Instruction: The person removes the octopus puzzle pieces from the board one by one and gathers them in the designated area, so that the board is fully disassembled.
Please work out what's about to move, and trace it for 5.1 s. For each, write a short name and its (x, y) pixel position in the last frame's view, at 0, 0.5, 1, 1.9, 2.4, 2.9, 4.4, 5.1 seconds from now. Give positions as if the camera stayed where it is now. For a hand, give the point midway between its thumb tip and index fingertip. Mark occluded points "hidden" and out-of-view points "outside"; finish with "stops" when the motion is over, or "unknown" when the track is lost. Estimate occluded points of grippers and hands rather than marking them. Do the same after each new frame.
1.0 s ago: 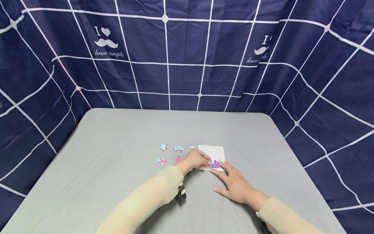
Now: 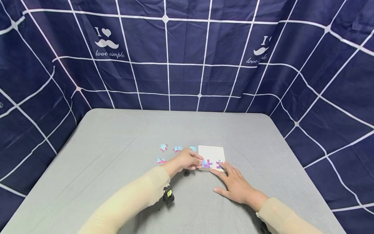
blue, pink and purple puzzle edge piece: (206, 164) (193, 165) (184, 168) (179, 174) (178, 176) stops
left hand: (208, 163) (195, 164) (186, 166) (181, 174) (179, 173) (184, 167) (218, 160) (222, 161)

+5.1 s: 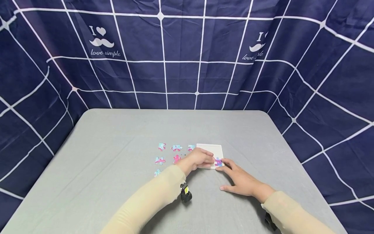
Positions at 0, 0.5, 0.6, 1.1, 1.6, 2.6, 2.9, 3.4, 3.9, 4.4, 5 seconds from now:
purple puzzle corner piece: (219, 162) (219, 162) (219, 162) (219, 162) (219, 163) (208, 161) (202, 164) (196, 170) (193, 173) stops
left hand: (220, 158) (221, 158) (221, 158) (222, 160) (223, 161) (212, 160) (206, 163) (200, 169) (196, 172) (196, 172) (189, 168)

